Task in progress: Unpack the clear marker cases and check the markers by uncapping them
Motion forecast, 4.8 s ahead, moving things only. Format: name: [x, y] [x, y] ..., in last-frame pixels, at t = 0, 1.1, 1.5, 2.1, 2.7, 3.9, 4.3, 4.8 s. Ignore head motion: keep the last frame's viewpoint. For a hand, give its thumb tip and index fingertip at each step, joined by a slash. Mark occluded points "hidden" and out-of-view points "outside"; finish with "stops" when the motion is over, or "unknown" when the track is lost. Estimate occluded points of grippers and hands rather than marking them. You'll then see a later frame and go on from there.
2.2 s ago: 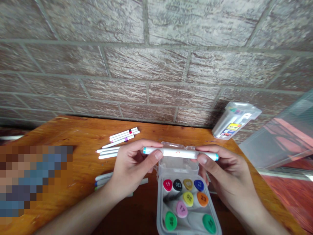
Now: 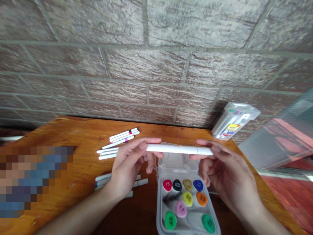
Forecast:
left hand: [150, 143]/[160, 139] [156, 147]/[161, 144] [162, 153]/[161, 149] [162, 153]/[162, 151] [160, 152]/[161, 150] [154, 147]/[160, 144] [151, 143]/[160, 142] [148, 139]/[159, 140]
right hand: [210, 145]/[198, 140] [207, 147]/[200, 146] [197, 156]/[198, 150] [198, 156]/[200, 154] [202, 154]/[202, 152] [207, 151]/[202, 149] [209, 148]/[199, 146] [209, 146]/[198, 144]

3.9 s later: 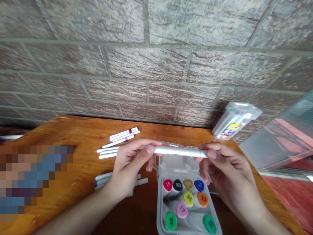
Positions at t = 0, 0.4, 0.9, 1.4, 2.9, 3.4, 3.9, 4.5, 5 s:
left hand: [154, 147]/[161, 143] [152, 142]/[160, 141] [148, 139]/[159, 140] [153, 139]/[160, 139] [163, 152]/[162, 149] [161, 150]/[161, 148] [155, 146]/[159, 144] [151, 142]/[160, 140] [149, 141]/[159, 139]
right hand: [208, 151]/[204, 148] [211, 147]/[201, 146] [211, 146]/[199, 143] [207, 146]/[198, 142] [197, 157]/[199, 152] [199, 155]/[198, 151] [204, 152]/[198, 148] [208, 149]/[200, 145] [212, 147]/[201, 143]

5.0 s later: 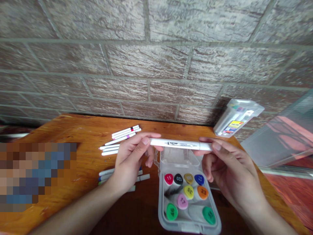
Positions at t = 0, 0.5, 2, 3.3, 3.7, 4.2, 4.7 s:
white marker with turquoise ends: [180, 144] [181, 144] [182, 150] stops
left hand: [151, 138]/[160, 136] [150, 137]/[161, 135] [165, 149]/[162, 146] [166, 150]/[163, 146] [166, 151]/[164, 146] [163, 151]/[163, 147] [165, 155]/[165, 146]
right hand: [212, 143]/[201, 139] [213, 141]/[202, 139] [196, 153]/[202, 148] [199, 152]/[203, 148] [198, 153]/[204, 149] [202, 152]/[203, 149] [199, 153]/[204, 146]

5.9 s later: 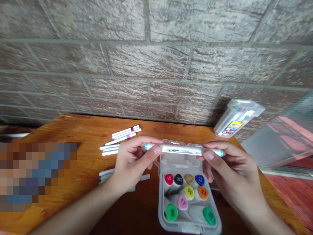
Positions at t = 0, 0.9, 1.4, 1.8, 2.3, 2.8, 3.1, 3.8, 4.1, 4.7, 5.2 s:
white marker with turquoise ends: [183, 150] [183, 145] [183, 144] [182, 144] [182, 143] [180, 142] [179, 142] [176, 144] [177, 143] [196, 138] [218, 164]
left hand: [160, 148]/[162, 144] [152, 139]/[161, 135] [150, 138]/[161, 134] [150, 137]/[161, 134] [149, 137]/[160, 133] [157, 145]/[161, 134] [161, 146]/[163, 136] [168, 157]/[166, 140] [166, 152]/[166, 138] [200, 148]/[201, 131] [229, 171]/[244, 161]
right hand: [204, 151]/[204, 147] [214, 143]/[204, 141] [214, 141]/[203, 138] [216, 141]/[203, 137] [215, 140]/[204, 136] [211, 141]/[203, 137] [206, 143]/[201, 135] [197, 143]/[193, 137] [197, 145]/[194, 137] [197, 146]/[196, 139] [197, 149]/[193, 142]

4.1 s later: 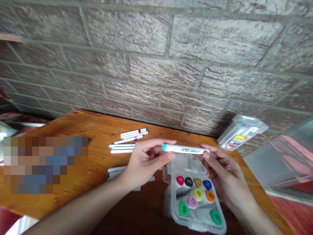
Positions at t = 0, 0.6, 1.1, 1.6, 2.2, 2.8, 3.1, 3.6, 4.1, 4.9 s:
white marker with turquoise ends: [186, 149] [204, 147] [224, 172] [222, 176] [221, 177] [220, 177] [221, 178] [222, 178] stops
left hand: [178, 156]/[177, 143] [211, 156]/[211, 141] [235, 178]/[249, 170] [231, 177]/[246, 173] [225, 177]/[241, 172] [222, 175]/[239, 173] [222, 176]/[240, 174] [225, 176]/[246, 175] [227, 177]/[252, 177] [225, 176]/[251, 176]
right hand: [204, 153]/[200, 145] [203, 155]/[202, 148] [203, 158]/[200, 151] [203, 158]/[203, 153] stops

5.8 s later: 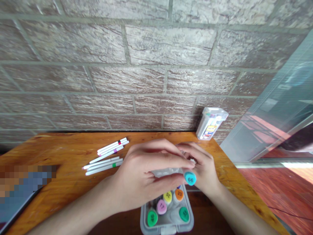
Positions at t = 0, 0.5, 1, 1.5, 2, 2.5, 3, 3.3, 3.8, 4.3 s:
white marker with turquoise ends: [189, 175] [189, 175] [189, 176] [188, 174] [189, 174] [189, 174] [189, 175] [189, 175] [170, 146] [172, 137]
left hand: [185, 174]/[199, 169] [185, 174]/[197, 168] [185, 174]/[195, 167] [184, 173]/[195, 166] [184, 173]/[195, 167] [185, 173]/[196, 167] [185, 173]/[199, 170] [185, 173]/[198, 168] [162, 150]/[167, 140] [151, 138]/[153, 134]
right hand: [179, 156]/[176, 151] [179, 156]/[176, 151] [179, 156]/[176, 151] [179, 156]/[176, 151] [178, 157]/[176, 151] [179, 157]/[176, 151] [179, 157]/[176, 151] [178, 156]/[176, 151] [180, 155]/[178, 149] [185, 144]/[186, 137]

